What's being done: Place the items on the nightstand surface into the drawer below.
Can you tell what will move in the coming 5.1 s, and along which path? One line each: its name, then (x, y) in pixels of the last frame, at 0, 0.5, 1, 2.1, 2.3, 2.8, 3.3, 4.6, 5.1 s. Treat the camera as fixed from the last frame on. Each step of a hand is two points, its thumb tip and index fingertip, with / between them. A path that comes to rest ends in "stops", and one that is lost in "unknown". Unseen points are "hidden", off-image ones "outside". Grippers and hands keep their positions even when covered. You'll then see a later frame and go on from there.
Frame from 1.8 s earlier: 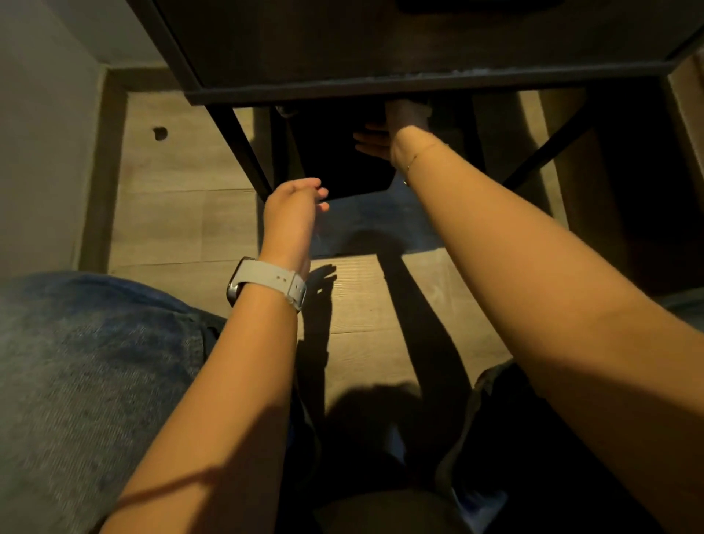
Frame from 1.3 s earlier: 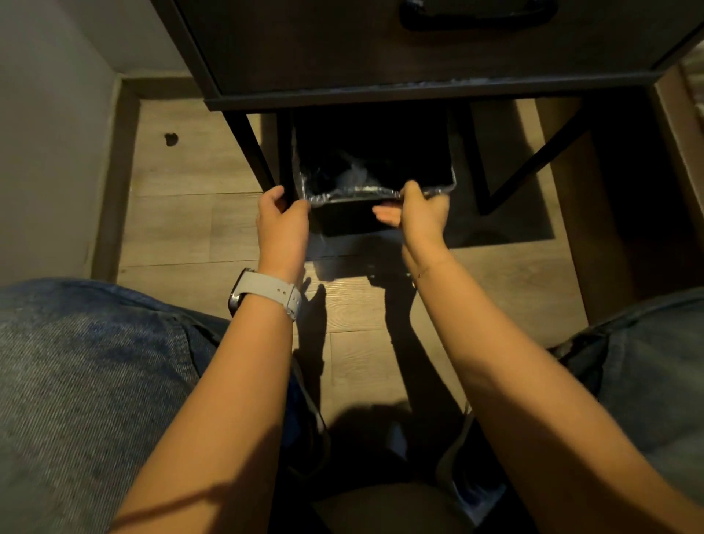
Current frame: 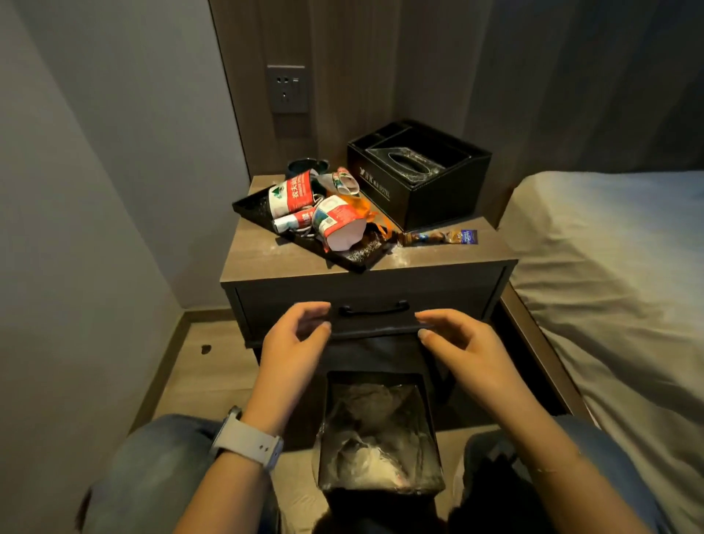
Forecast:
red and white paper cup: (339, 221) (347, 214) (333, 203) (379, 405) (377, 422) (350, 414) (350, 414) (350, 414) hidden
brown snack stick wrapper: (438, 237) (421, 232) (431, 220) (411, 438) hidden hidden hidden hidden hidden
orange plastic wrapper: (365, 211) (365, 211) (365, 211) (365, 211) (365, 211) (365, 211) (343, 202) (374, 453) (374, 453)
left hand: (327, 322)/(332, 301) (355, 216)/(352, 195) (328, 218)/(337, 211) (373, 436)/(378, 432) (375, 420)/(378, 413) (297, 249)/(304, 238) (298, 213)/(297, 209) (356, 398)/(351, 383) (295, 204)/(292, 191)
right hand: (421, 332)/(414, 313) (429, 241)/(426, 222) (444, 236)/(441, 226) (399, 420)/(405, 423) (399, 409)/(401, 404) (378, 256)/(370, 244) (356, 200)/(355, 200) (395, 418)/(390, 401) (358, 210)/(354, 199)

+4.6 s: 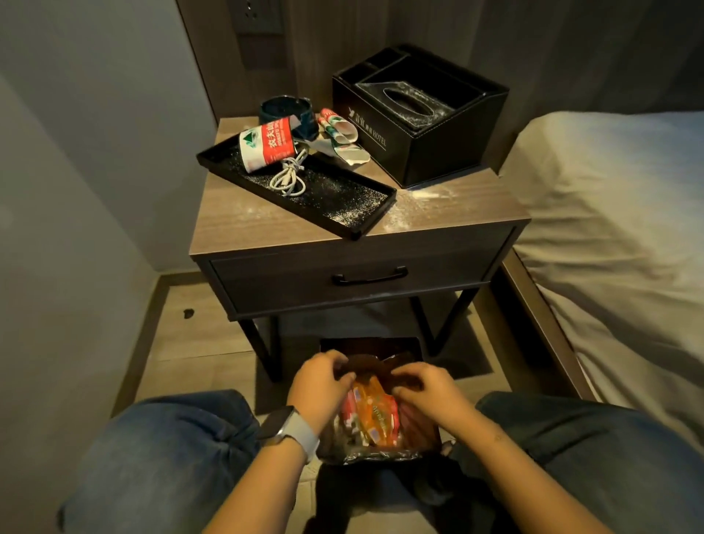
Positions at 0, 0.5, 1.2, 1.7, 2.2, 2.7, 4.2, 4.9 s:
flattened red and white paper cup: (267, 143) (267, 143) (272, 135) (312, 200) (359, 363) (355, 410) stops
green and white sachet: (347, 153) (347, 153) (338, 126) (398, 173) (403, 376) (389, 428) stops
crushed red and white paper cup: (338, 126) (338, 126) (338, 126) (338, 126) (338, 126) (338, 126) (356, 156) (371, 382)
left hand: (353, 371)/(347, 354) (275, 157)/(269, 139) (256, 136)/(257, 137) (309, 196)/(306, 191) (360, 376)/(352, 385) (343, 360)/(341, 341) (209, 201)/(204, 189) (219, 216)/(221, 199)
right hand: (394, 388)/(388, 371) (353, 163)/(347, 149) (349, 116)/(341, 113) (437, 175)/(426, 157) (417, 378)/(412, 376) (396, 368)/(393, 350) (383, 148)/(378, 142) (381, 368)/(379, 366)

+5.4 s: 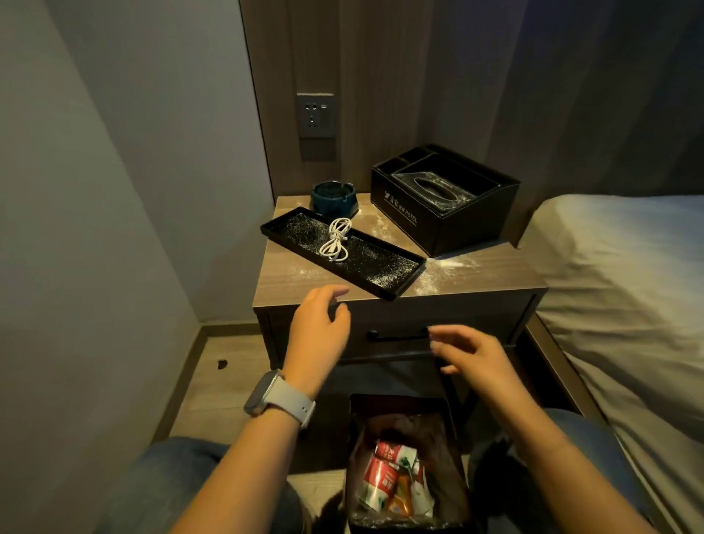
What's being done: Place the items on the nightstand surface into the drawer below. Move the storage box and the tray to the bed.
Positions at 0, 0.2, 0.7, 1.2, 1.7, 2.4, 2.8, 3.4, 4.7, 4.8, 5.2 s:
black tissue storage box: (443, 198) (443, 198) (440, 201) (442, 203) (484, 195) (658, 208) (653, 227) (655, 216) stops
coiled white cable: (336, 239) (336, 239) (336, 239) (336, 239) (336, 239) (336, 239) (336, 239) (336, 239) (354, 219) (371, 207) (391, 214)
left hand: (341, 301)/(348, 283) (371, 247)/(379, 233) (396, 187)/(398, 180) (395, 147)/(383, 141) (433, 156)/(420, 175) (618, 183)/(614, 193) (633, 202)/(617, 216) (587, 217)/(594, 203) (349, 219)/(346, 215) (363, 208)/(360, 204) (386, 206)/(381, 199)
right hand: (431, 345)/(426, 329) (465, 264)/(471, 252) (458, 197)/(505, 217) (494, 200)/(499, 203) (567, 176)/(556, 185) outside outside (657, 222)/(647, 209) (392, 301)/(392, 292) (399, 303)/(398, 294) (403, 302)/(401, 292)

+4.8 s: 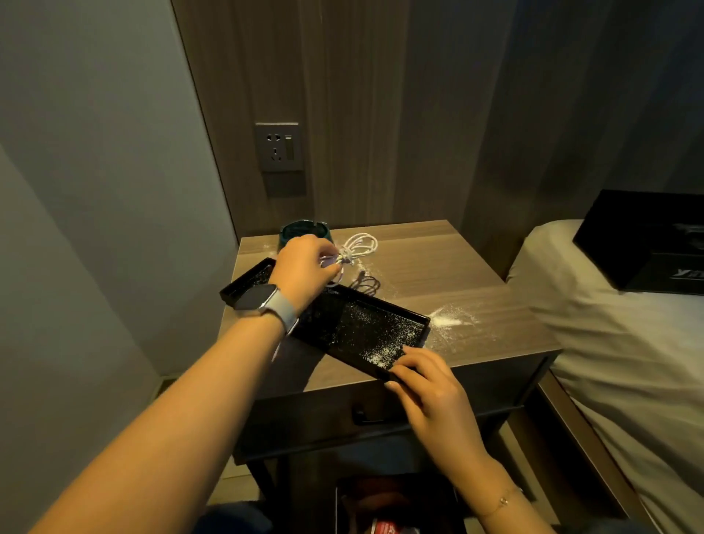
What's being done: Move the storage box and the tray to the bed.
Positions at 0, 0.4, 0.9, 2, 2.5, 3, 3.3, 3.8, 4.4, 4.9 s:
long black tray: (328, 316) (328, 316) (326, 339) (559, 325) (667, 321) (674, 322) (676, 314) stops
coiled white cable: (350, 253) (373, 255) (368, 257) (368, 257) (368, 257) (368, 257) (368, 257) (368, 257) (368, 257) (358, 263)
left hand: (339, 262)/(336, 256) (367, 253)/(361, 242) (231, 314)/(223, 308) (484, 342)/(492, 325) (654, 323)/(641, 313) (666, 323)/(646, 312) (632, 340)/(637, 323) (383, 337)/(396, 319) (285, 246)/(277, 239) (283, 233)/(284, 246)
right hand: (390, 387)/(388, 374) (395, 386)/(391, 374) (413, 400)/(408, 389) outside outside outside outside (478, 392)/(471, 358) (365, 270)/(357, 254) (368, 251)/(362, 245)

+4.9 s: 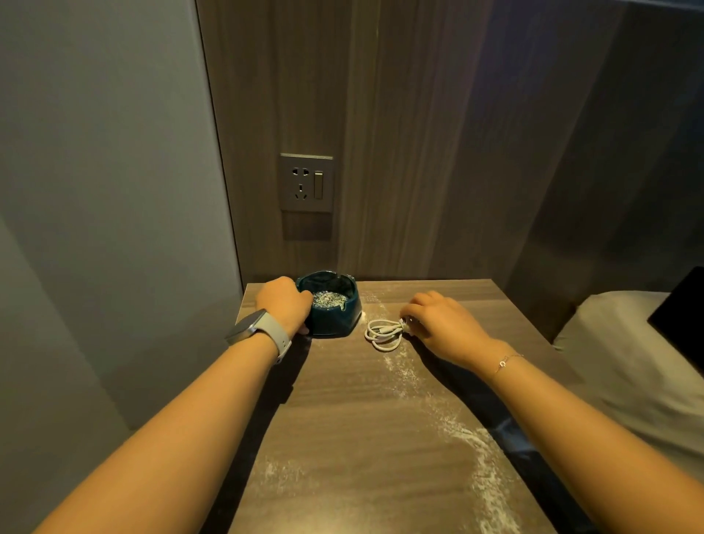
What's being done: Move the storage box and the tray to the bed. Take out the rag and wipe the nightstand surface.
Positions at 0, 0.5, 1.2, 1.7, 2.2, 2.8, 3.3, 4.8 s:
coiled white cable: (389, 331) (478, 320) outside outside outside hidden hidden hidden
dark teal ashtray: (328, 304) (375, 321) outside outside outside stops
left hand: (302, 289)/(301, 306) (340, 308)/(350, 314) outside outside outside outside outside outside
right hand: (406, 320)/(398, 311) (491, 327)/(488, 330) outside outside outside outside outside outside

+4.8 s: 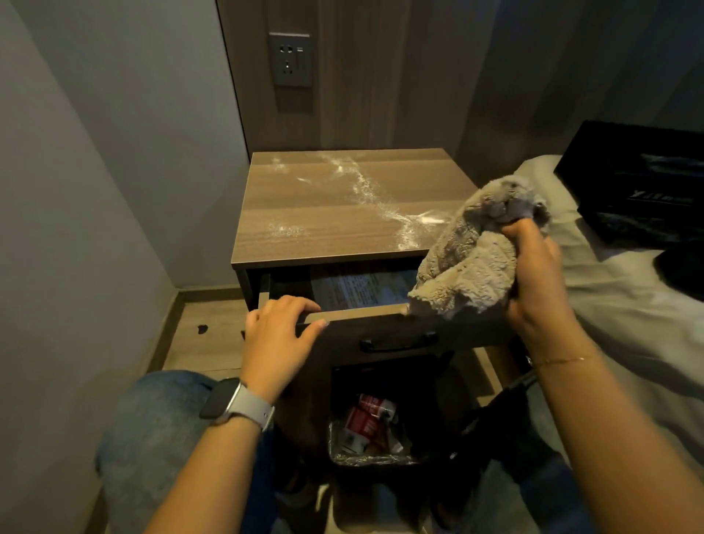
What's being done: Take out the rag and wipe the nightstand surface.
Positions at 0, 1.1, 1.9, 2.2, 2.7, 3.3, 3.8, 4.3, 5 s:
wooden drawer with black handle: (396, 337) (380, 285) stops
gray fluffy rag: (482, 248) (400, 327) (372, 323) (367, 323) (319, 166) (283, 168) (291, 214) (301, 197) (318, 196)
left hand: (323, 316)/(321, 305) (393, 329)/(382, 304) (309, 316)/(322, 321) (329, 331)/(331, 303) (224, 61)/(241, 72) (195, 154)/(208, 167) (237, 205)/(240, 225) (251, 159)/(243, 148) (247, 158)/(249, 154)
right hand: (498, 225)/(493, 221) (401, 311)/(396, 305) (412, 298)/(408, 298) (430, 298)/(420, 294) (424, 69)/(415, 67) (373, 148)/(365, 143) (335, 189)/(339, 175) (352, 191)/(342, 184) (315, 184)/(322, 176)

